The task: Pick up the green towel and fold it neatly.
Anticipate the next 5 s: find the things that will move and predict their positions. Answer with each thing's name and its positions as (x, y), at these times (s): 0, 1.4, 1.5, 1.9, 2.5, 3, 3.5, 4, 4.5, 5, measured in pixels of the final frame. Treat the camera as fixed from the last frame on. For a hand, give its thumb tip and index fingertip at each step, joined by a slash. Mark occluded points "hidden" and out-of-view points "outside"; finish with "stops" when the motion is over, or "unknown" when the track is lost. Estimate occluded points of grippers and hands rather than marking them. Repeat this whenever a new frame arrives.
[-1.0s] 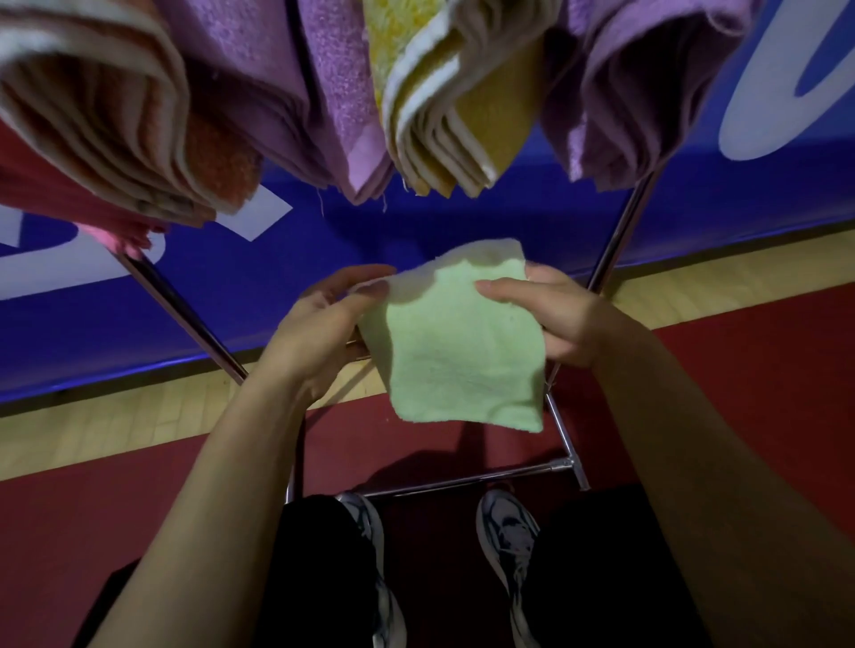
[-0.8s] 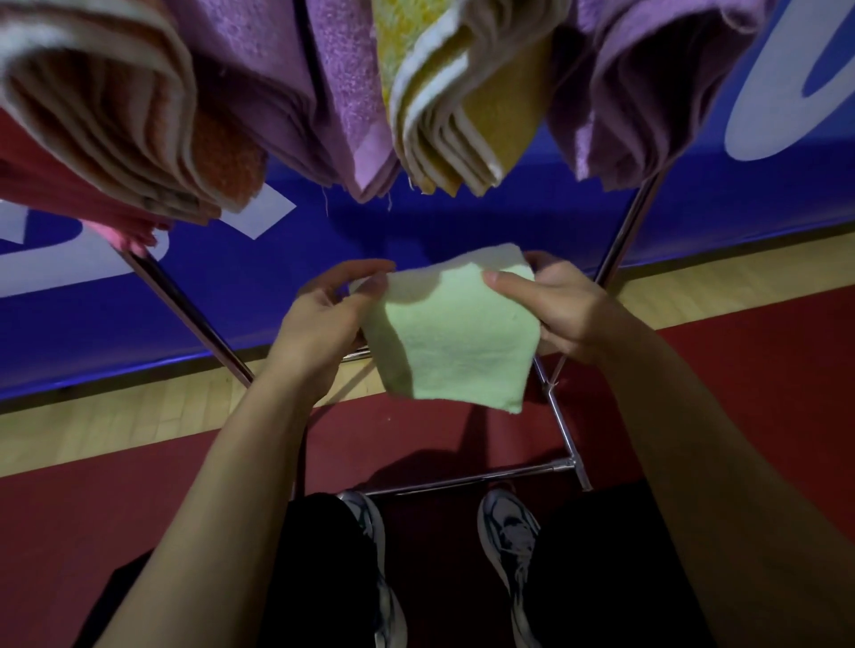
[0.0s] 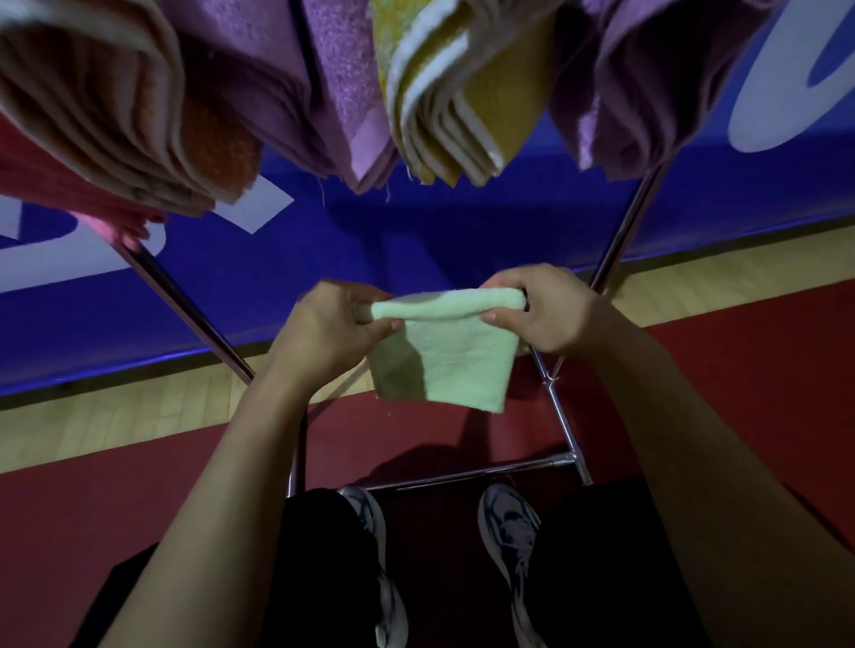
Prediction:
light green towel: (445, 347) (420, 356) (420, 357) (415, 358) (418, 341) (417, 352) (506, 314) (525, 321) (521, 331) (539, 348)
left hand: (400, 318)/(396, 309) (399, 302)/(427, 306) (388, 296)/(422, 300) (380, 290)/(408, 291) (359, 280)/(410, 254) (362, 288)/(411, 264) (417, 326)/(444, 294) (469, 338)/(436, 354) (465, 330)/(424, 342) (490, 319)/(499, 329)
right hand: (483, 314)/(475, 302) (480, 346)/(485, 312) (499, 323)/(503, 310) (493, 295)/(494, 302) (489, 293)/(480, 261) (483, 303)/(463, 288) (531, 233)/(519, 246) (546, 236)/(544, 250) (556, 239)/(545, 266) (556, 266)/(553, 273)

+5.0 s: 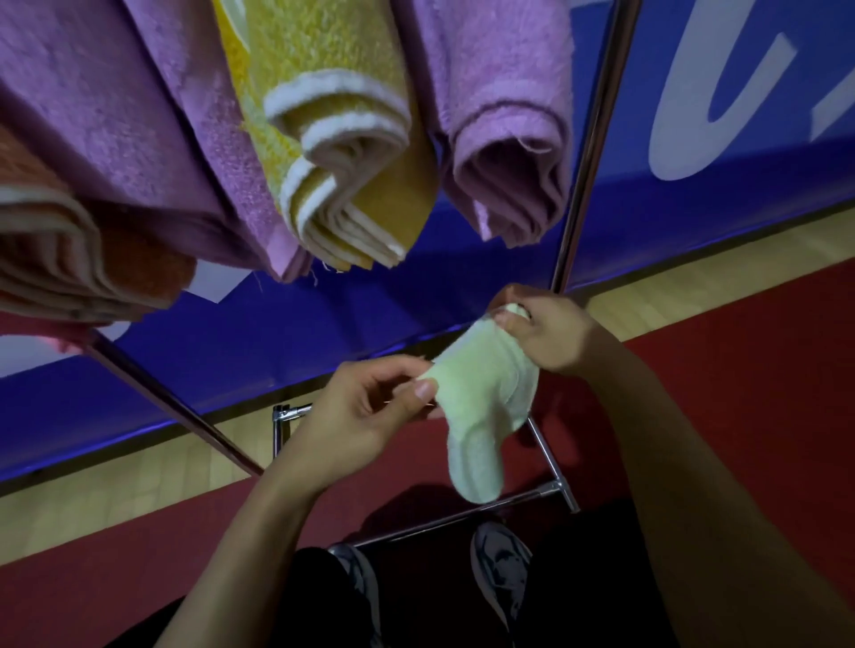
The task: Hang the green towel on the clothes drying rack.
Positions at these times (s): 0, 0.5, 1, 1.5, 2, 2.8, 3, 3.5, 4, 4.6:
light green towel: (484, 394) (646, 455) outside outside outside outside outside outside outside outside
left hand: (427, 376)/(440, 382) (607, 277)/(614, 304) outside outside outside outside outside outside outside outside
right hand: (494, 312)/(493, 319) (650, 291)/(616, 285) unknown

